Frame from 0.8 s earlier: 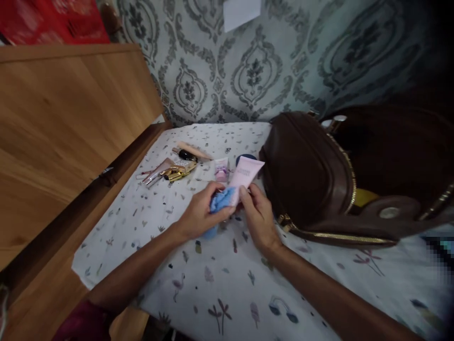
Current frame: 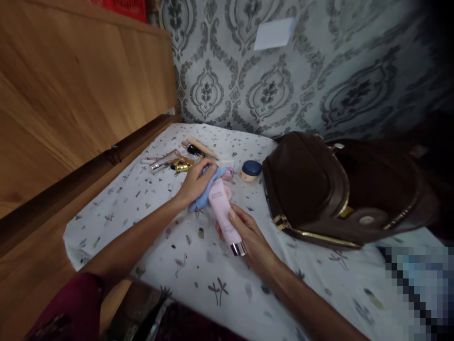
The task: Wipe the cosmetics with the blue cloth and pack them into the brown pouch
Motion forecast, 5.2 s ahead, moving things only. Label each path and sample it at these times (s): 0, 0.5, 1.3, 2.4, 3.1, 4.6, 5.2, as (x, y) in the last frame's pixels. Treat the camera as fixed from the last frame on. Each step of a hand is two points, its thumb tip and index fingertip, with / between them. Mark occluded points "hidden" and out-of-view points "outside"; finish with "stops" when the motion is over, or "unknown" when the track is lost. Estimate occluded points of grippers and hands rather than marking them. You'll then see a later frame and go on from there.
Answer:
blue cloth: (206, 191) (224, 184) (243, 192) (237, 188) (234, 210) (341, 150) (334, 135)
large pink tube with silver cap: (226, 216) (236, 214) (244, 221) (244, 205) (319, 198) (366, 159) (348, 160)
left hand: (215, 165)/(217, 170) (236, 181)/(230, 178) (238, 195)/(245, 189) (244, 185)/(238, 196) (253, 210)/(233, 207) (351, 149)/(354, 143) unknown
right hand: (225, 209)/(218, 214) (236, 200)/(227, 208) (242, 201)/(237, 213) (251, 197)/(242, 196) (350, 190)/(330, 185) (358, 156)/(381, 158) (340, 156)/(368, 156)

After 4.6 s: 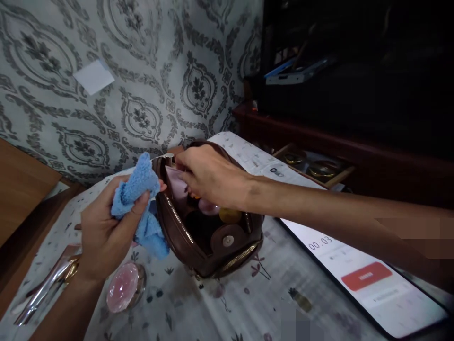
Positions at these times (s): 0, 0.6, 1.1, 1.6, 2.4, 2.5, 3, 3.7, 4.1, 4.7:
blue cloth: (140, 201) (141, 177) (141, 163) (114, 142) (150, 181) (150, 179) (152, 179) (100, 189) (78, 255) (85, 308)
large pink tube with silver cap: (177, 184) (180, 181) (185, 183) (184, 183) (184, 185) (184, 183) (182, 186) (173, 173) (173, 171) (170, 169)
beige makeup tube with shiny cap: hidden hidden (165, 169) (159, 155) hidden hidden hidden hidden hidden hidden
right hand: (179, 177)/(184, 179) (181, 174)/(187, 171) (191, 174)/(191, 170) (187, 174)/(184, 175) (189, 172)/(186, 172) (191, 172)/(185, 172) (188, 174)/(181, 166) (181, 169)/(177, 165) (180, 172)/(173, 158) (177, 169)/(169, 155)

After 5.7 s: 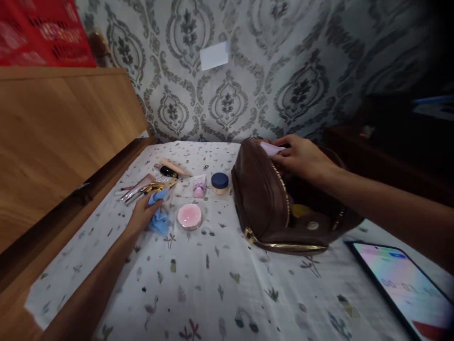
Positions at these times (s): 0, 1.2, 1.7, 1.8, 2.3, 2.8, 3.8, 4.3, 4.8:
blue cloth: (158, 214) (151, 178) (148, 179) (148, 180) (150, 179) (171, 242) (167, 236) (185, 237) (189, 243)
black bottle with silver cap: (167, 171) (167, 171) (163, 172) (164, 173) (168, 170) (203, 239) (201, 265) (216, 233) (214, 241)
left hand: (165, 199)/(162, 201) (154, 169)/(157, 163) (160, 170)/(162, 169) (162, 170)/(162, 168) (159, 171)/(156, 167) (184, 237)/(190, 228) (176, 224)/(191, 228) (206, 248)/(215, 244) (195, 250)/(187, 259)
right hand: (270, 160)/(268, 147) (380, 198)/(366, 176) unknown

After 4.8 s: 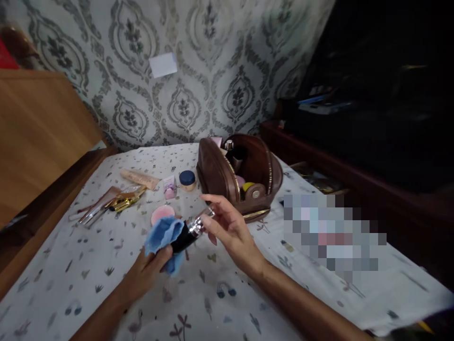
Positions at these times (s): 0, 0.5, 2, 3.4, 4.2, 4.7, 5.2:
blue cloth: (165, 241) (166, 225) (183, 250) (190, 248) (171, 237) (220, 190) (216, 192)
black bottle with silver cap: (189, 232) (200, 248) (197, 247) (202, 247) (224, 231) (279, 150) (230, 163)
left hand: (171, 244)/(167, 257) (167, 225)/(176, 209) (187, 261)/(192, 241) (189, 259)/(197, 234) (171, 239)/(177, 221) (209, 196)/(250, 184) (205, 200)/(243, 187)
right hand: (201, 217)/(198, 204) (212, 245)/(211, 242) (199, 246)/(205, 246) (198, 246)/(209, 249) (255, 228)/(247, 227) (288, 141)/(291, 146) (233, 160)/(230, 155)

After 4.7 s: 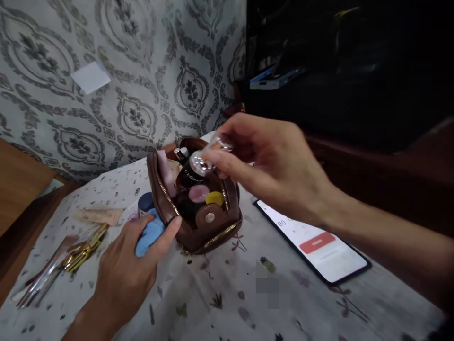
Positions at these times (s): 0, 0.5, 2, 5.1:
blue cloth: (150, 234) (151, 234) (143, 266) (88, 267)
large pink tube with silver cap: (166, 172) (166, 172) (160, 164) (160, 158)
black bottle with silver cap: (199, 166) (178, 179) (178, 180) hidden
left hand: (145, 240)/(182, 217) (148, 242)/(178, 222) (140, 272)/(156, 251) (83, 276)/(93, 255)
right hand: (199, 154)/(212, 157) (178, 176)/(175, 170) (163, 156)/(158, 153) (167, 163)/(162, 164)

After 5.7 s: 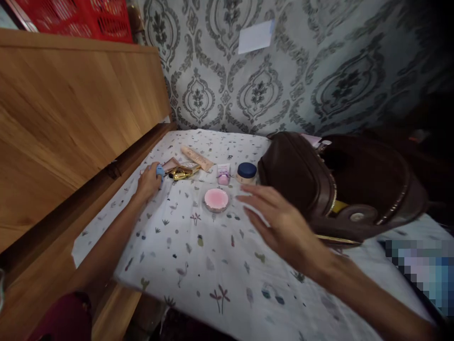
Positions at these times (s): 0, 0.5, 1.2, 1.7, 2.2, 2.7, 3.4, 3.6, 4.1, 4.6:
blue cloth: (160, 171) (157, 173) (159, 167) (159, 171) (159, 172) (154, 176) (183, 190) (197, 190) (191, 156) (171, 160)
metallic rose tube with silver cap: (170, 166) (166, 164) (199, 178) stops
slim white and pink cosmetic sticks: hidden hidden hidden hidden hidden (161, 175) (197, 182) (211, 183) (206, 187) (206, 187)
left hand: (160, 175)/(163, 165) (162, 175)/(160, 165) (161, 171)/(163, 164) (166, 170)/(162, 168) (166, 170)/(162, 169) (159, 175)/(159, 168) (190, 190)/(190, 177) (201, 187)/(206, 176) (188, 160)/(195, 154) (171, 163)/(172, 158)
right hand: (248, 207)/(231, 201) (216, 219)/(203, 216) (218, 220)/(208, 216) (220, 219)/(209, 216) (222, 218)/(211, 211) (220, 220)/(212, 209) (224, 219)/(215, 206) stops

